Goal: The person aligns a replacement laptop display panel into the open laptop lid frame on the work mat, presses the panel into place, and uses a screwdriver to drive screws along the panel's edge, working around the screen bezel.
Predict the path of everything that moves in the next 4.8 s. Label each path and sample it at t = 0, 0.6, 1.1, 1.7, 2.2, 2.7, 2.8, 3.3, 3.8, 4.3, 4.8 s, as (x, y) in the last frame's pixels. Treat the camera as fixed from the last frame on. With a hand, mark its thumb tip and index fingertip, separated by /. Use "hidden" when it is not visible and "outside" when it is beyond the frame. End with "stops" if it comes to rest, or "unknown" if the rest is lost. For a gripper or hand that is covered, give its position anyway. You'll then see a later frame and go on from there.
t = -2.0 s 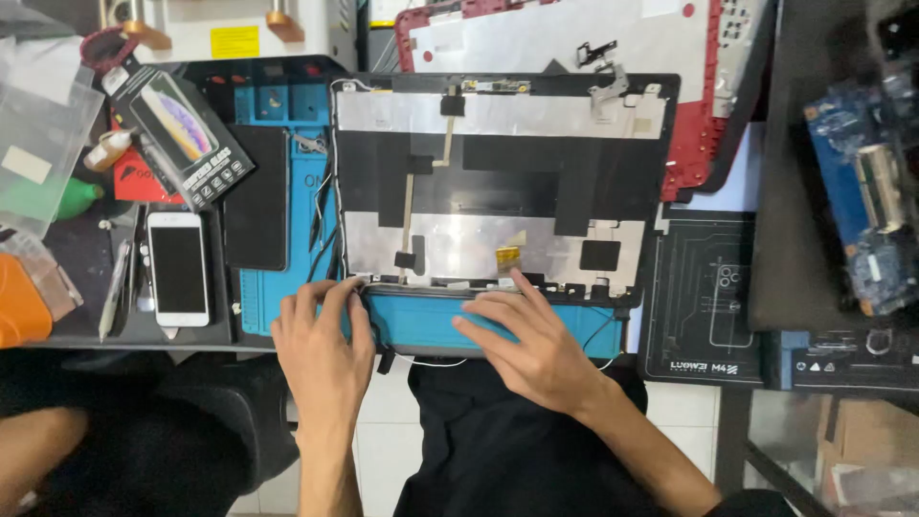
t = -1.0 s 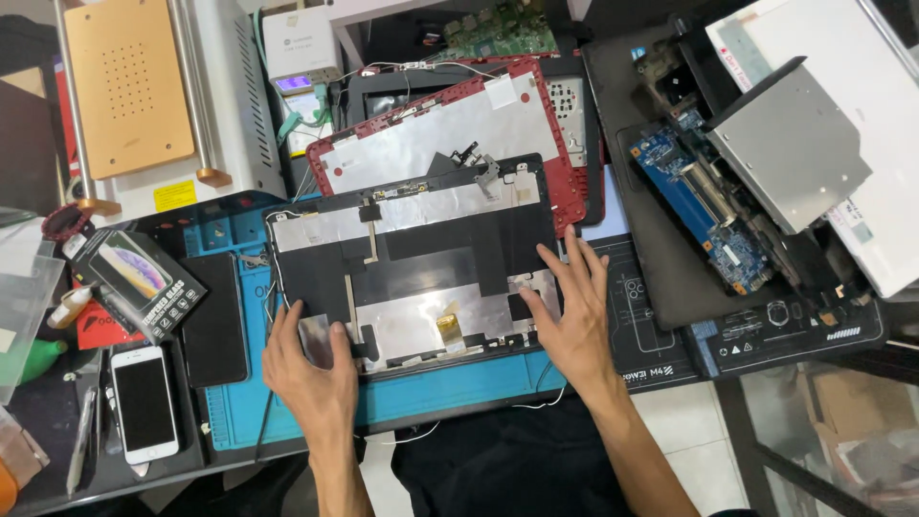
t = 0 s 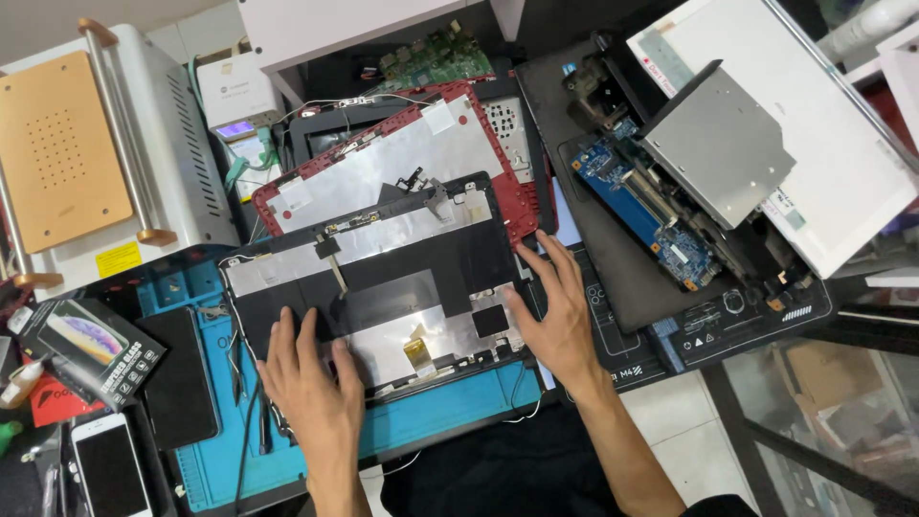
laptop display panel: (775, 122) (775, 122) (775, 122) (771, 115) (758, 110) (754, 142) (753, 141) (748, 142) (760, 150) (754, 160) (788, 187)
silver optical drive: (718, 146) (718, 146) (694, 145) (613, 137) (605, 141) (600, 134) (602, 135) (603, 136) (601, 136) (602, 136) (595, 121)
left hand: (339, 346)/(310, 315) (452, 278)/(428, 232) (687, 148)/(682, 98) (666, 155)/(652, 81) (663, 174)/(620, 94) (655, 165)/(598, 86) (652, 161)/(601, 84) (657, 154)/(598, 84) (647, 150)/(581, 88) (602, 123)/(578, 77) (575, 112)/(555, 79)
right hand: (507, 291)/(522, 246) (605, 293)/(620, 267) (747, 231)/(819, 194) (823, 244)/(906, 236) (811, 233)/(915, 219) (801, 272)/(860, 255) (803, 273)/(853, 257) (872, 249)/outside (894, 262)/outside (875, 265)/outside outside

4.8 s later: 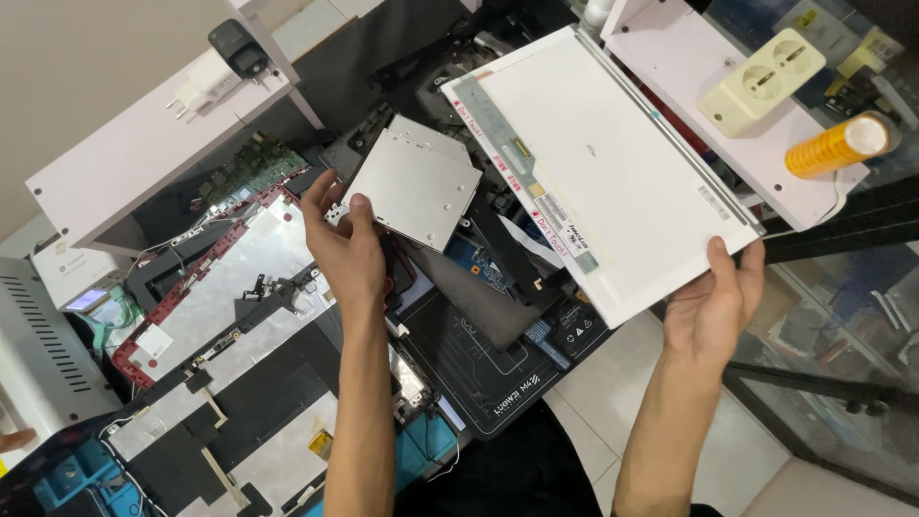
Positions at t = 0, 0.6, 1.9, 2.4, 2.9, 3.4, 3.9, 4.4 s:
laptop display panel: (599, 172) (564, 182) (66, 501) (249, 475) (261, 459) (291, 482) (294, 478) (282, 466)
metal hinge bracket: (273, 290) (273, 290) (273, 290) (273, 290) (273, 290) (273, 290) (274, 283) (281, 249)
left hand: (358, 196)/(336, 174) (379, 200)/(360, 176) outside outside outside outside outside outside
right hand: (716, 242)/(740, 213) (709, 247)/(716, 204) (230, 499)/(202, 466) (377, 376)/(369, 341) (377, 383)/(370, 349) (266, 303)/(256, 274) (249, 300)/(246, 287) (237, 260)/(223, 245)

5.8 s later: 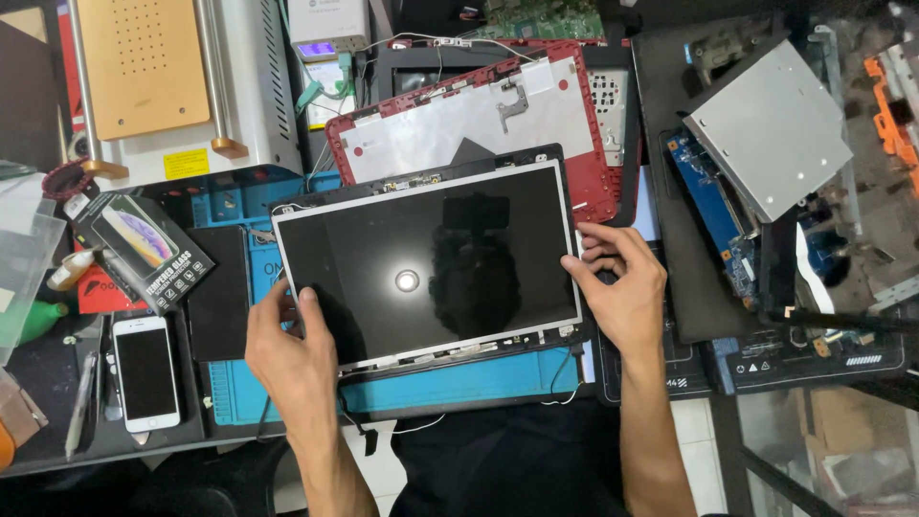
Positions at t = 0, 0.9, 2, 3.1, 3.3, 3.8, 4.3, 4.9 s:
left hand: (310, 293)/(290, 280) (334, 288)/(282, 267) (332, 288)/(269, 275) (327, 289)/(275, 276) (321, 288)/(274, 275) (294, 304)/(272, 275) (294, 309)/(272, 289) (277, 304)/(275, 292)
right hand: (568, 260)/(582, 225) (564, 252)/(575, 220) (550, 252)/(560, 221) (557, 251)/(567, 219) stops

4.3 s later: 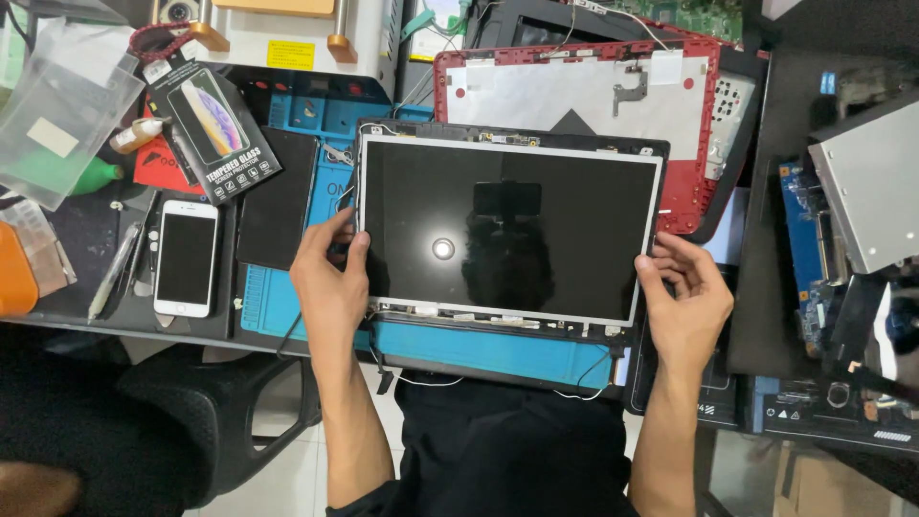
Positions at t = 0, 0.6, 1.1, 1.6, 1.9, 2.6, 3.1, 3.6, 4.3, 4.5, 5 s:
left hand: (362, 236)/(347, 210) (347, 226)/(346, 214) (352, 220)/(350, 220) (363, 225)/(356, 215) (367, 227)/(358, 217) (374, 232)/(362, 211) (374, 233)/(363, 214) (374, 233)/(362, 212) (448, 243)/(421, 191) (454, 239)/(429, 188) (456, 242)/(430, 189)
right hand: (640, 260)/(661, 236) (639, 259)/(661, 235) (641, 259)/(663, 235) (642, 261)/(665, 235) (643, 264)/(669, 236) (644, 279)/(666, 243) (641, 280)/(665, 248) (636, 278)/(659, 249) (549, 273)/(558, 220) (500, 296)/(512, 236) (557, 251)/(578, 194)

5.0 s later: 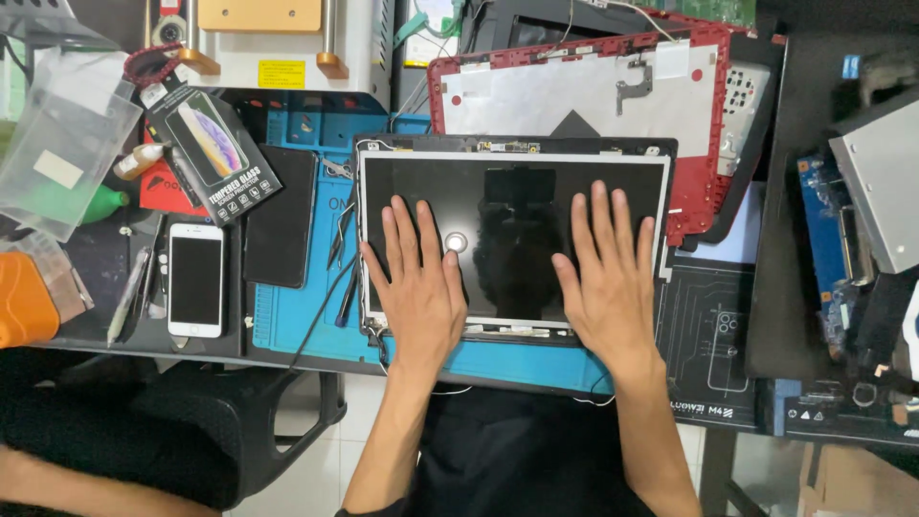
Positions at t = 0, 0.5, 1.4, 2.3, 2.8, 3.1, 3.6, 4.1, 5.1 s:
left hand: (451, 259)/(420, 208) (571, 235)/(549, 171) (509, 206)/(459, 155) (522, 220)/(486, 163) (444, 210)/(404, 155) (436, 242)/(392, 192) (506, 209)/(467, 153) (431, 216)/(396, 161) (392, 243)/(344, 215)
right hand: (557, 262)/(575, 203) (608, 260)/(615, 202) (582, 258)/(605, 202) (589, 259)/(604, 203) (588, 258)/(605, 202) (587, 258)/(605, 200) (588, 258)/(604, 200) (586, 255)/(603, 199) (648, 259)/(688, 247)

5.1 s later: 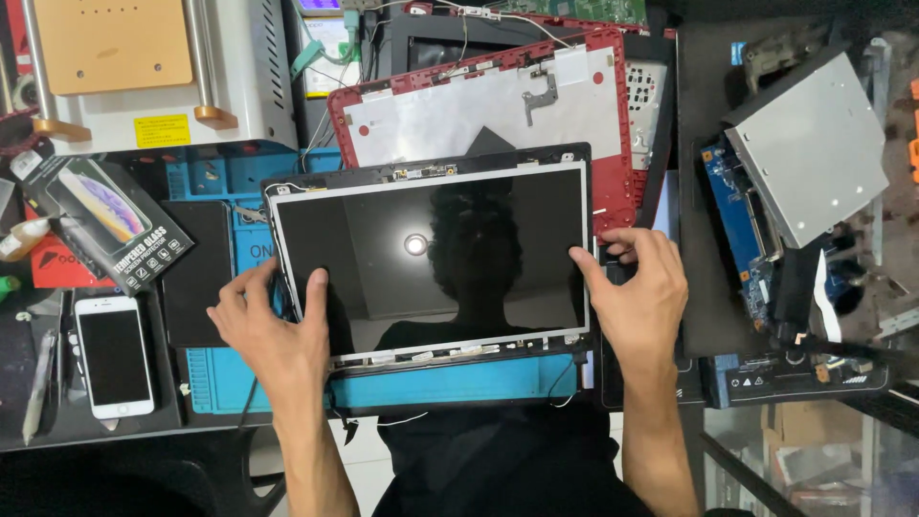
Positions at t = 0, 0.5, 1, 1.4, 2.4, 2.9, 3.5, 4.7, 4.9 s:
black laptop lid with foil lining: (434, 263) (437, 262) (439, 249) (461, 238) (468, 225) (462, 231) (462, 228) (454, 238) (456, 237)
laptop display panel: (434, 263) (437, 263) (441, 252) (463, 238) (468, 228) (465, 232) (462, 240) stops
left hand: (325, 278)/(269, 259) (325, 273)/(276, 266) (313, 264)/(267, 252) (323, 236)/(282, 211) (332, 237)/(295, 217) (331, 239)/(299, 222) (384, 279)/(365, 251) (560, 375)/(575, 354) (563, 374)/(578, 355)
right hand: (577, 253)/(611, 237) (587, 265)/(609, 239) (596, 266)/(610, 239) (616, 251)/(632, 223) (620, 266)/(632, 248) (618, 280)/(635, 265) (607, 332)/(617, 307) (602, 346)/(595, 331) (591, 351)/(591, 334)

